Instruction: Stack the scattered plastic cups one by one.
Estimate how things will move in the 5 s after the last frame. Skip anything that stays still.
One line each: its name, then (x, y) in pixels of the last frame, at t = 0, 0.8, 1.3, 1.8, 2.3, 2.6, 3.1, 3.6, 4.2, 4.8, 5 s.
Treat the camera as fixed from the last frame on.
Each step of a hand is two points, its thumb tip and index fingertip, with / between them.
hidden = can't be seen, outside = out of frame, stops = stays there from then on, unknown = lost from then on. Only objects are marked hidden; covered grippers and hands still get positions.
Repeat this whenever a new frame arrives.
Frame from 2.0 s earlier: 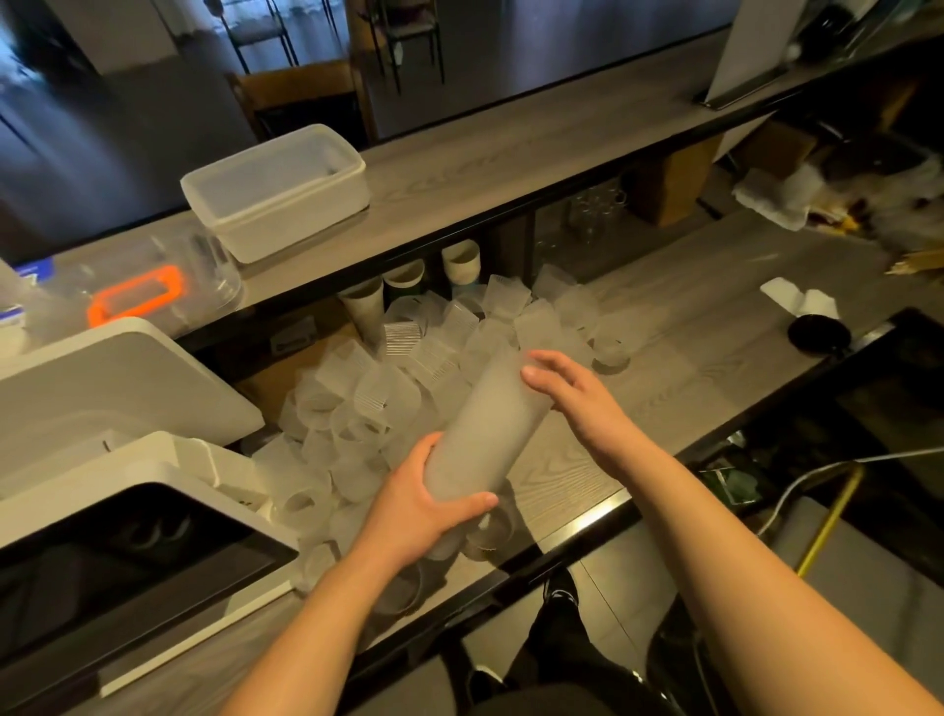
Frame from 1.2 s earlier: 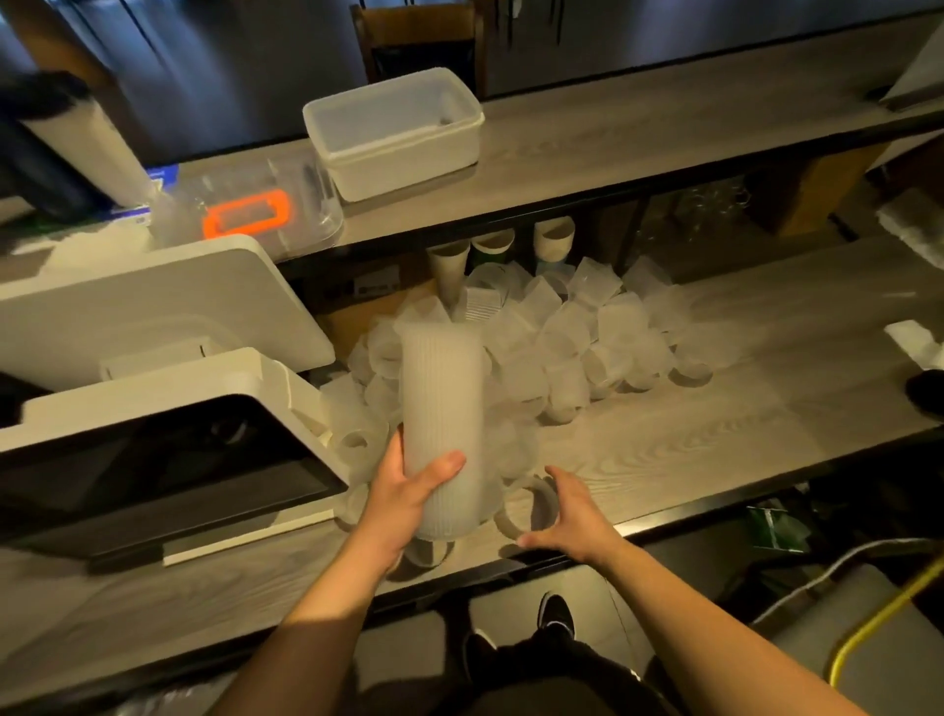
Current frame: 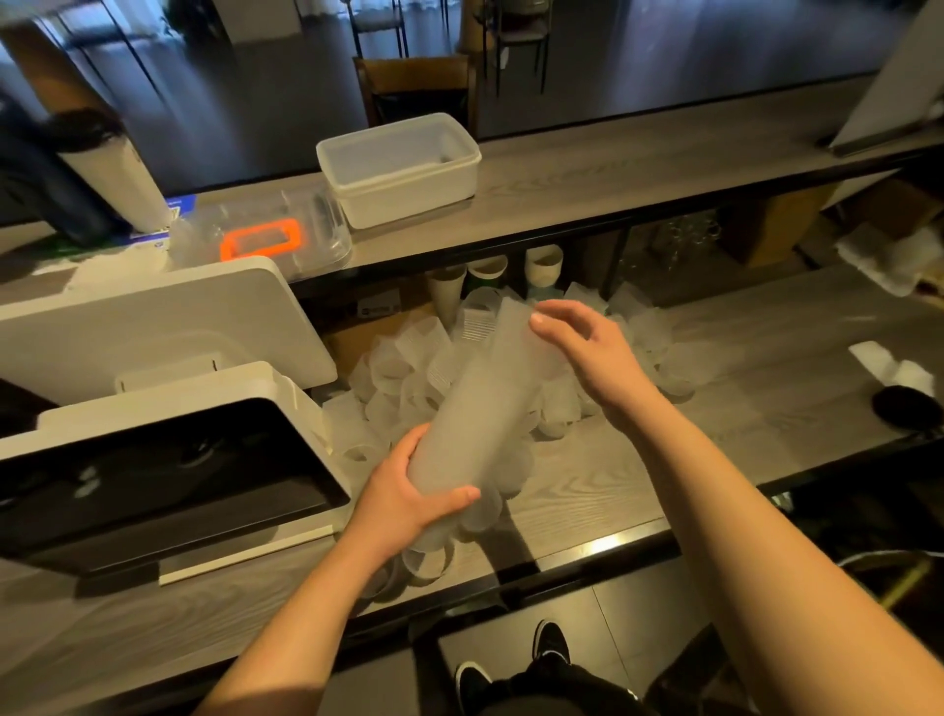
tall stack of frosted plastic cups: (469, 428) (390, 390) (396, 382) (430, 355) (456, 341) (445, 349) (379, 369) (390, 368) (451, 333) (418, 360) (392, 365)
frosted ribbed plastic cup: hidden (458, 364) (460, 356) (503, 244) (484, 252) hidden hidden hidden hidden hidden hidden
frosted ribbed plastic cup: hidden hidden hidden hidden hidden hidden (429, 333) (432, 330) (472, 254) hidden hidden
left hand: (482, 492)/(441, 423) (421, 399)/(379, 389) (430, 383)/(382, 389) (465, 388)/(406, 374) (484, 390)/(428, 352) (479, 388)/(426, 372) (412, 370)/(386, 383) (414, 380)/(388, 386) (472, 385)/(424, 354) (450, 371)/(407, 374) (428, 372)/(385, 381)
right hand: (532, 316)/(531, 302) (484, 317)/(491, 309) (452, 387)/(457, 330) (500, 251)/(498, 239) (484, 260)/(468, 255) (485, 257)/(465, 267) (415, 341)/(435, 293) (426, 321)/(441, 291) (477, 239)/(464, 227) (479, 308)/(472, 301) (486, 378)/(469, 346)

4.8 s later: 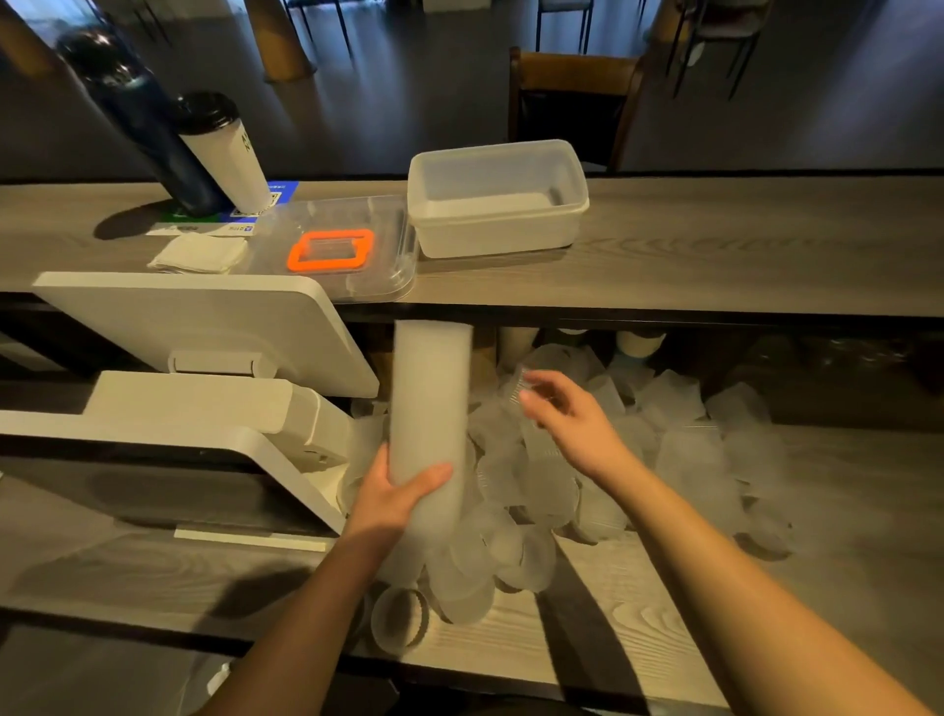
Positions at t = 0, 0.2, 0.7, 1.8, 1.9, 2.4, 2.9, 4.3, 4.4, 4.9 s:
tall stack of frosted plastic cups: (429, 435) (400, 432) (389, 440) (450, 432) (458, 426) (468, 426) (465, 435) (419, 421) (419, 423) (439, 419)
frosted ribbed plastic cup: (503, 475) (503, 475) (502, 475) (527, 344) (516, 355) (527, 365) hidden hidden hidden hidden
frosted ribbed plastic cup: (548, 432) (548, 432) (548, 432) (548, 432) (548, 432) (548, 432) (548, 432) (550, 418) (556, 414) (575, 372)
left hand: (451, 470)/(420, 439) (427, 462)/(394, 439) (411, 473)/(383, 447) (454, 501)/(410, 433) (455, 504)/(414, 432) (457, 513)/(421, 436) (463, 517)/(425, 445) (437, 472)/(401, 435) (437, 475)/(400, 436) (454, 491)/(407, 439)
right hand: (519, 393)/(520, 374) (508, 470)/(504, 422) (503, 507)/(489, 439) (540, 330)/(537, 309) (528, 342)/(525, 312) (534, 352)/(521, 318) (500, 359)/(481, 338) (519, 431)/(563, 393) (526, 423)/(561, 385) (575, 361)/(592, 350)

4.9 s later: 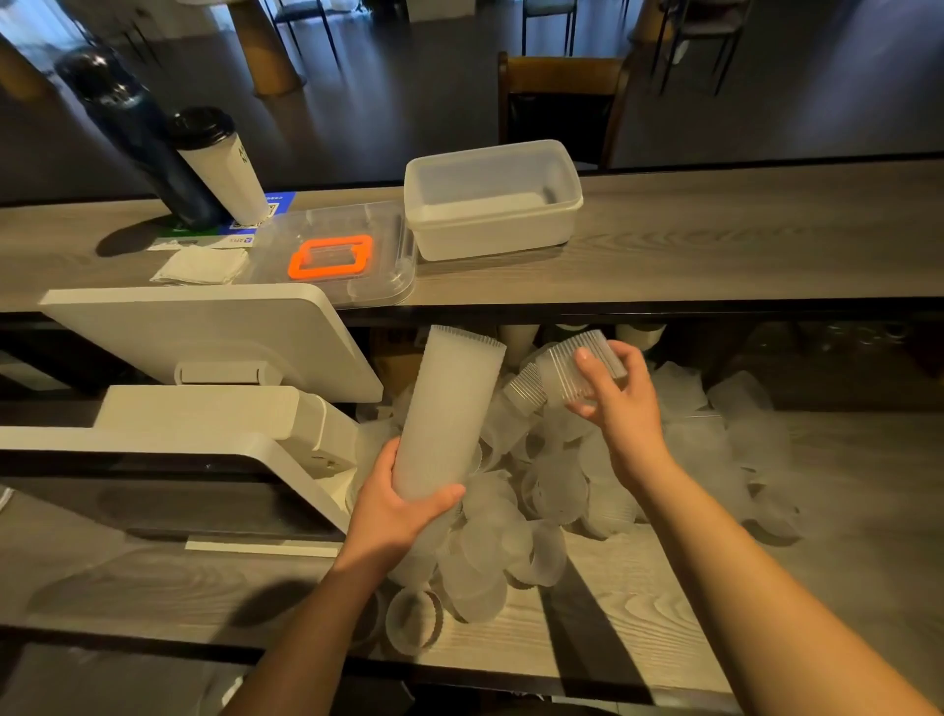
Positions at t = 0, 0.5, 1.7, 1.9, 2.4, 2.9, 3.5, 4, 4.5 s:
tall stack of frosted plastic cups: (445, 418) (469, 435) (460, 419) (453, 423) (472, 452) (479, 497) (411, 481) (412, 489) (420, 474)
frosted ribbed plastic cup: (578, 366) (543, 346) hidden hidden hidden hidden hidden hidden hidden
frosted ribbed plastic cup: (558, 487) (558, 487) (562, 476) (559, 443) (572, 381) (538, 457) hidden hidden hidden
frosted ribbed plastic cup: hidden hidden hidden hidden hidden hidden (492, 537) (492, 535) (534, 494)
left hand: (464, 488)/(414, 439) (469, 511)/(424, 437) (471, 493)/(426, 437) (461, 499)/(419, 437) (452, 536)/(427, 450) (454, 585)/(435, 485) (420, 548)/(399, 485) (423, 557)/(399, 491) (434, 552)/(400, 489)
right hand: (577, 355)/(593, 343) (540, 349)/(557, 301) (556, 501)/(557, 437) (544, 464)/(563, 409) (591, 380)/(602, 341) (534, 436)/(540, 402) (505, 518)/(556, 502) (481, 520)/(535, 514) (538, 482)/(554, 474)

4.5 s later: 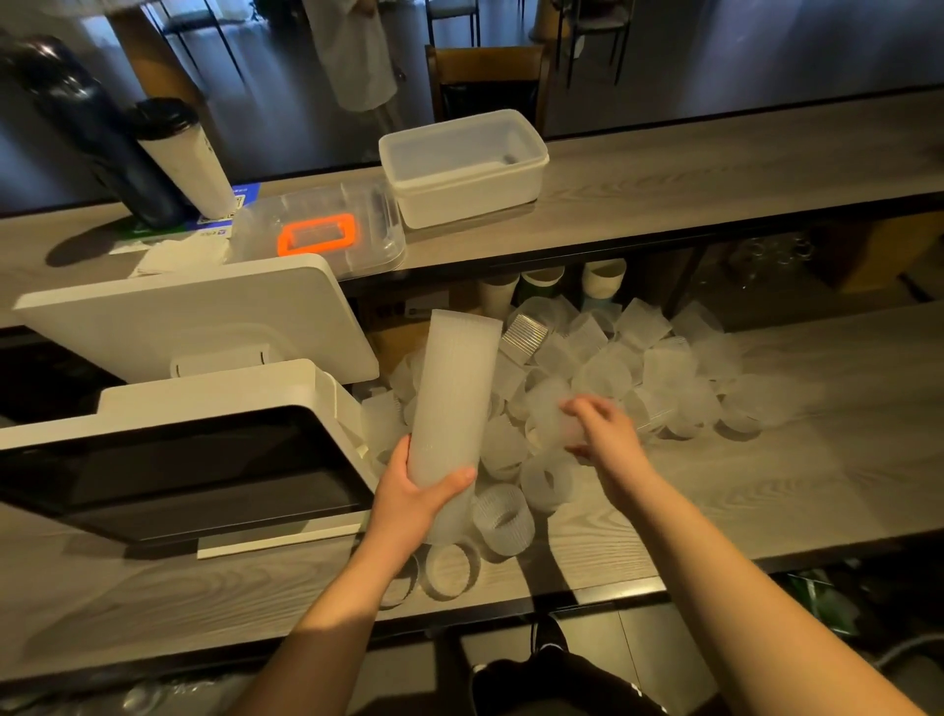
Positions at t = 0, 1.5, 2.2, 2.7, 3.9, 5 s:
tall stack of frosted plastic cups: (453, 410) (503, 375) (503, 358) (508, 361) (503, 367) (510, 371)
frosted ribbed plastic cup: hidden hidden (618, 366) (619, 320) hidden hidden
frosted ribbed plastic cup: hidden hidden (607, 420) (607, 420) (614, 416) (632, 311)
left hand: (483, 470)/(433, 433) (506, 449)/(461, 396) (510, 429)/(464, 378) (510, 433)/(466, 380) (516, 437)/(465, 389) (511, 443)/(466, 390)
right hand: (557, 401)/(565, 399) (620, 402)/(641, 404) (586, 360)/(642, 374) (634, 317)/(637, 313) (601, 432)/(615, 377) (633, 309)/(654, 284)

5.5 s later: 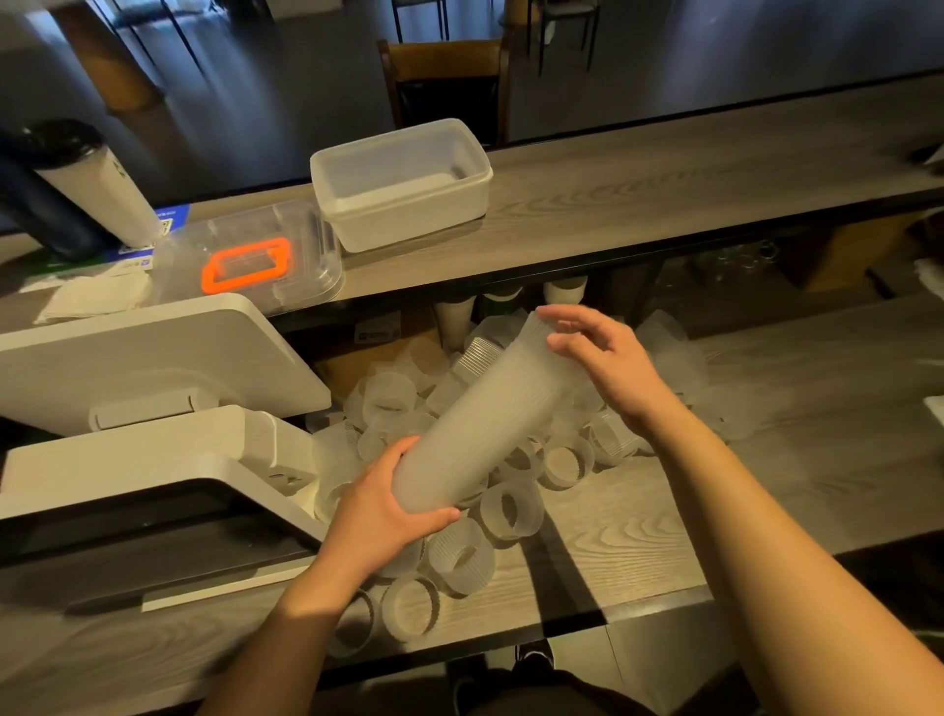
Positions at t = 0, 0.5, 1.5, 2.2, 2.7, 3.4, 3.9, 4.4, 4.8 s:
tall stack of frosted plastic cups: (479, 425) (440, 404) (435, 403) (461, 423) (472, 429) (451, 411) (439, 416) (468, 422) (468, 430)
frosted ribbed plastic cup: hidden hidden (547, 383) (564, 334) (535, 359) hidden hidden hidden hidden
frosted ribbed plastic cup: (510, 508) (510, 508) (510, 508) (510, 508) (510, 508) (509, 507) (516, 456) (578, 309) (539, 342)
left hand: (462, 512)/(426, 434) (446, 482)/(410, 435) (438, 481)/(398, 432) (448, 510)/(411, 438) (457, 522)/(423, 445) (448, 489)/(415, 443) (436, 496)/(400, 448) (459, 514)/(413, 446) (454, 520)/(412, 446)
right hand: (547, 331)/(537, 309) (527, 397)/(542, 376) (542, 406)/(557, 365) (558, 329)/(562, 287) (533, 336)/(531, 311) (489, 500)/(536, 455) (514, 460)/(541, 422) (594, 298)/(584, 291) (548, 327)/(542, 311)

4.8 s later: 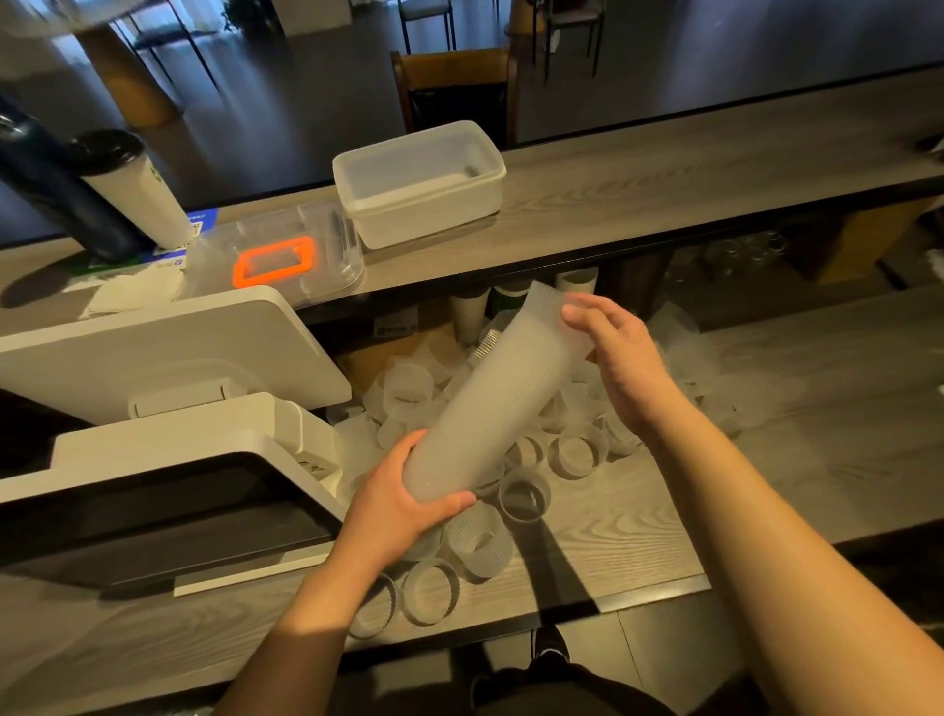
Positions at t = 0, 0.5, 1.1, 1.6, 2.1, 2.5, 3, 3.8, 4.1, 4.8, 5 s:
tall stack of frosted plastic cups: (487, 412) (449, 411) (424, 421) (464, 405) (496, 424) (501, 426) (488, 406) (476, 394) (500, 391) (496, 376) (479, 369)
frosted ribbed plastic cup: (524, 493) (524, 493) (522, 494) (584, 397) (595, 330) hidden hidden hidden hidden hidden hidden
frosted ribbed plastic cup: (578, 450) (578, 450) (578, 450) (578, 450) (578, 450) (578, 450) (581, 448) (593, 382) (594, 286) hidden hidden
left hand: (475, 495)/(433, 428) (458, 467)/(433, 440) (440, 476)/(414, 443) (466, 489)/(425, 438) (476, 517)/(441, 442) (477, 517)/(442, 444) (482, 491)/(440, 441) (477, 475)/(435, 433) (487, 471)/(446, 415) (489, 458)/(445, 407) (480, 451)/(437, 409)
right hand: (564, 308)/(556, 297) (533, 413)/(545, 401) (517, 522)/(535, 465) (591, 398)/(599, 380) (601, 316)/(605, 290) (591, 342)/(566, 336) (565, 454)/(599, 441) (595, 376)/(613, 363) (607, 276)/(601, 272) (578, 276)/(552, 281) (562, 331)/(555, 336)

